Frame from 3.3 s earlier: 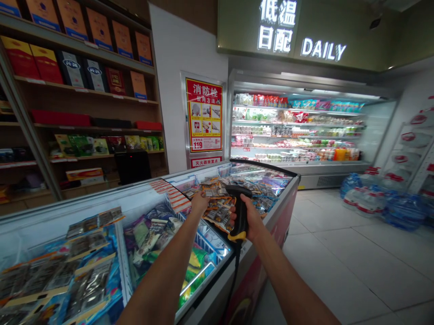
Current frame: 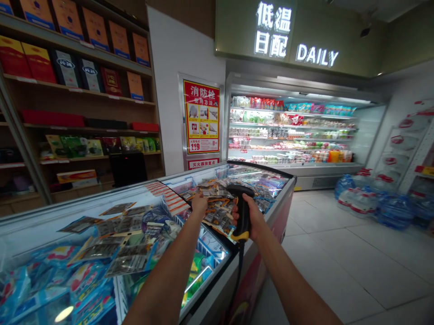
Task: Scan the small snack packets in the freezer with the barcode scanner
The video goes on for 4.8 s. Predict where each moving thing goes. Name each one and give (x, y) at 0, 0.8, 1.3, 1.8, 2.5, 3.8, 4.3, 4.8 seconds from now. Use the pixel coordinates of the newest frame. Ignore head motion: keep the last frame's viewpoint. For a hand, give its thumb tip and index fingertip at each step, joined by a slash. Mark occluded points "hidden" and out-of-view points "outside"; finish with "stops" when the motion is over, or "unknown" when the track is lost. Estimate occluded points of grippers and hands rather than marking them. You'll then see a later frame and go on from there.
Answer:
black and yellow barcode scanner: (242, 212) (213, 222) (216, 222) (217, 222) (221, 218) (243, 211) (235, 212) (225, 216)
small orange-edged snack packet: (129, 262) (129, 262) (129, 262) (128, 267) (178, 206) hidden hidden hidden
left hand: (208, 198)/(209, 196) (156, 224)/(160, 221) (153, 245)/(159, 244) (141, 257)/(147, 251) (173, 210)/(171, 206) unknown
right hand: (244, 194)/(237, 202) (213, 205)/(208, 213) (215, 205)/(211, 214) (216, 204)/(211, 212) (222, 200)/(216, 208) (244, 195)/(239, 201) (236, 196)/(233, 204) (225, 199)/(221, 207)

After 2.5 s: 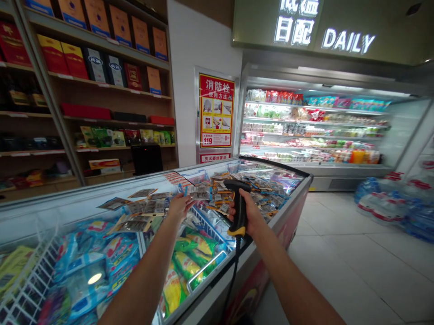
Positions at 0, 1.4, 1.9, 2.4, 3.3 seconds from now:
black and yellow barcode scanner: (239, 207) (259, 202) (252, 203) (242, 205) (246, 205)
small orange-edged snack packet: hidden hidden hidden (139, 209) (198, 199)
right hand: (239, 190)/(234, 197) (261, 187)/(256, 193) (253, 188)/(249, 195) (242, 190)/(238, 197) (247, 189)/(243, 197)

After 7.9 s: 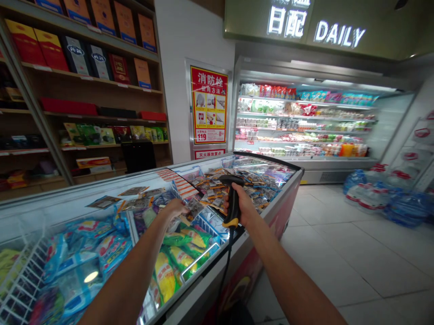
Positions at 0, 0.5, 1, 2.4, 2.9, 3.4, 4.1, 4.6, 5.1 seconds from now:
black and yellow barcode scanner: (233, 200) (233, 201) (243, 197) (247, 197) (232, 199) (234, 201) (224, 204) (235, 200) (252, 194)
small orange-edged snack packet: (191, 209) (208, 188) (210, 186) hidden hidden hidden hidden hidden hidden
small orange-edged snack packet: hidden hidden hidden hidden hidden hidden (193, 185) (209, 189) (214, 178)
left hand: (188, 212)/(187, 210) (206, 196)/(205, 194) (208, 193)/(206, 191) (211, 192)/(212, 192) (160, 207)/(159, 207) unknown
right hand: (233, 184)/(230, 192) (232, 182)/(229, 192) (242, 180)/(237, 188) (247, 183)/(243, 189) (232, 184)/(229, 191) (232, 185)/(229, 192) (222, 185)/(216, 193) (234, 181)/(229, 189) (253, 179)/(248, 186)

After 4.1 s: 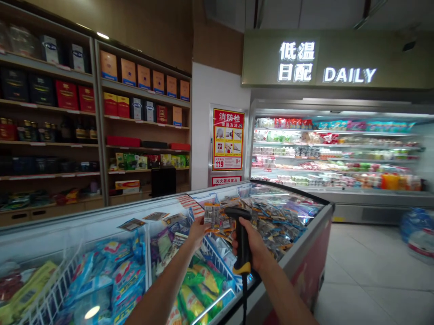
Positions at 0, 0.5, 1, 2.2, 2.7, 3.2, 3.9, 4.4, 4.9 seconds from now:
black and yellow barcode scanner: (242, 239) (253, 236) (272, 231) (259, 236) (263, 237) (266, 236) (260, 236) (258, 237) (264, 234)
small orange-edged snack packet: (212, 215) (226, 220) (232, 208) hidden hidden hidden hidden hidden hidden
small orange-edged snack packet: (174, 219) (174, 219) (174, 219) (174, 219) hidden hidden (227, 217) (220, 208) (223, 205)
left hand: (211, 225)/(212, 217) (223, 228)/(224, 218) (234, 214)/(230, 207) unknown
right hand: (240, 218)/(234, 226) (252, 215)/(246, 223) (272, 214)/(267, 221) (258, 217)/(254, 224) (261, 219)/(257, 226) (265, 217)/(260, 224) (260, 215)/(254, 223) (257, 217)/(251, 224) (263, 215)/(257, 222)

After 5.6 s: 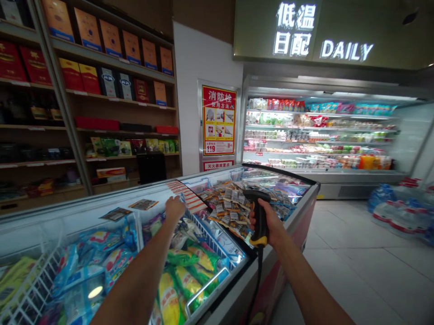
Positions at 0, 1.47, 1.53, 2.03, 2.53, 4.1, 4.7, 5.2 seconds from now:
black and yellow barcode scanner: (259, 217) (253, 224) (252, 224) (255, 225) (254, 220) (266, 220) (252, 225) (258, 225)
small orange-edged snack packet: (143, 204) (183, 202) (183, 205) (182, 208) (197, 193) (209, 192) hidden hidden
small dark snack packet: (117, 214) hidden hidden hidden hidden hidden (169, 226) (184, 224)
left hand: (183, 203)/(184, 198) (183, 204)/(180, 202) (185, 206)/(179, 205) (184, 212)/(178, 207) (190, 198)/(189, 199) (209, 199)/(204, 193) (172, 219)/(166, 222) (184, 212)/(181, 213)
right hand: (259, 200)/(254, 206) (251, 203)/(246, 212) (251, 204)/(246, 212) (252, 205)/(248, 213) (255, 201)/(249, 209) (266, 201)/(259, 208) (251, 205)/(246, 213) (257, 204)/(251, 212)

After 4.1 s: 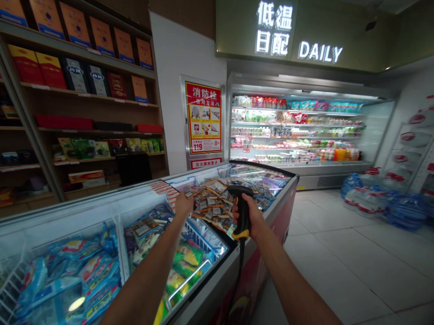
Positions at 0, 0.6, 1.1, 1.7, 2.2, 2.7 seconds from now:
black and yellow barcode scanner: (242, 212) (229, 219) stops
small dark snack packet: hidden (149, 228) (164, 224) (197, 200) (195, 193) (197, 192)
left hand: (191, 197)/(186, 192) (153, 221)/(146, 225) (164, 213)/(161, 213) (189, 206)/(184, 205) (192, 202)/(186, 197) (192, 199)/(188, 194)
right hand: (242, 195)/(236, 201) (228, 199)/(223, 207) (234, 198)/(228, 206) (233, 196)/(227, 204) (229, 197)/(223, 206) (229, 196)/(224, 205)

